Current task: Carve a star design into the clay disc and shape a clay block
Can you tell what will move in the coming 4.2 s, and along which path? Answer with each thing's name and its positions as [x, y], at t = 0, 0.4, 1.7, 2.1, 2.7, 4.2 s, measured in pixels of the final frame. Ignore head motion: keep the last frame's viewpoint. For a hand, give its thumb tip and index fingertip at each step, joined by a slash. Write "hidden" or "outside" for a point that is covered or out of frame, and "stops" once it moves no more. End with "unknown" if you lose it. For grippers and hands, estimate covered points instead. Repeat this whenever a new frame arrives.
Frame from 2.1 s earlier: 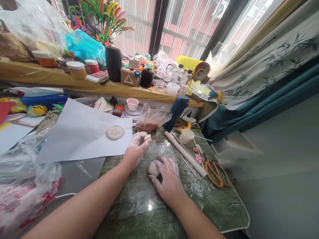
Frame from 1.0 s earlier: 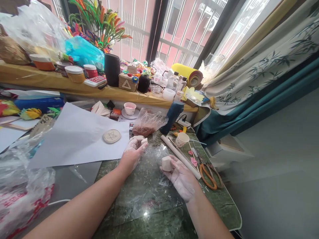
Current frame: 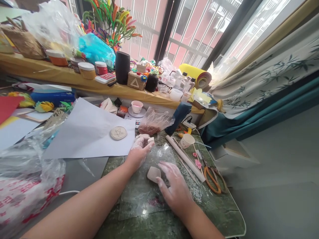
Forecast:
square grey clay block: [154, 175] [158, 167] [172, 151] [150, 160] [150, 158] hidden
small clay scrap: [151, 140] [150, 140] hidden [138, 135] stops
right hand: [159, 181]/[157, 167] [158, 170]/[157, 160] [174, 156]/[174, 146] [155, 165]/[153, 153] [151, 165]/[150, 152] unknown

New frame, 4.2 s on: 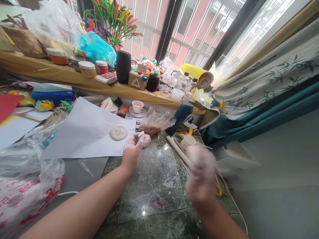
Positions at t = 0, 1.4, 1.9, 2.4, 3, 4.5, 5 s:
square grey clay block: hidden [152, 174] [183, 155] [171, 165] [159, 146] [148, 136] [149, 136]
small clay scrap: [141, 135] hidden [141, 140] [157, 159] hidden hidden hidden

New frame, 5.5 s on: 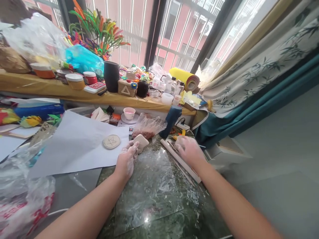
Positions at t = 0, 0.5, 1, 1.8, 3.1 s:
square grey clay block: [141, 143] [139, 144] [140, 144] [141, 143] [196, 143]
right hand: [175, 149]/[176, 142] [177, 144]/[179, 146] [135, 214]/[131, 187] [158, 205]/[152, 185] [185, 153]/[189, 143]

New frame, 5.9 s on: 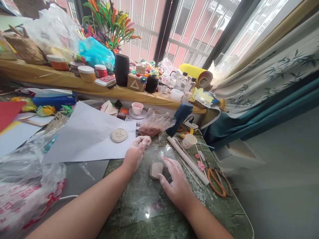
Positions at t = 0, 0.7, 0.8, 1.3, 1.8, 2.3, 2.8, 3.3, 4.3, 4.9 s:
square grey clay block: [157, 170] [160, 164] [156, 169] [169, 159] [153, 174] [163, 164] [157, 172] [154, 177] [155, 170] [188, 151]
right hand: [158, 179]/[159, 160] [169, 149]/[159, 154] [157, 160]/[156, 160] [173, 154]/[171, 150] [150, 185]/[147, 167] [163, 173]/[166, 159] [155, 179]/[153, 167] [156, 186]/[156, 172] [157, 177]/[158, 163] [180, 163]/[184, 150]

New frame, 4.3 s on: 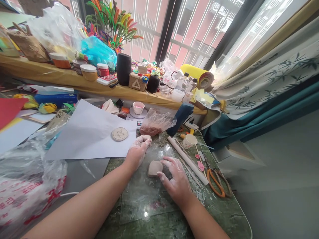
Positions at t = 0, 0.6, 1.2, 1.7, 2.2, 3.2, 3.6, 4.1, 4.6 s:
square grey clay block: [155, 169] [189, 150] [158, 171] [157, 172] [157, 175] [159, 168] [173, 154] [162, 170] [181, 156]
right hand: [157, 175]/[158, 162] [180, 162]/[185, 149] [159, 176]/[159, 161] [161, 176]/[163, 164] [157, 182]/[158, 170] [161, 171]/[159, 168] [173, 158]/[174, 154] [164, 176]/[164, 170] [181, 162]/[182, 156]

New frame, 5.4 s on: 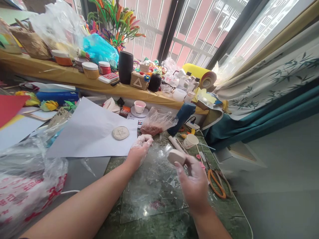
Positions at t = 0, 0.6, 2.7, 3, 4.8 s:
square grey clay block: [176, 157] [159, 168] [189, 158] [165, 171] [156, 169]
right hand: [175, 166]/[176, 157] [164, 172]/[162, 167] [193, 158]/[197, 151] [166, 165]/[168, 160] [164, 177]/[165, 170]

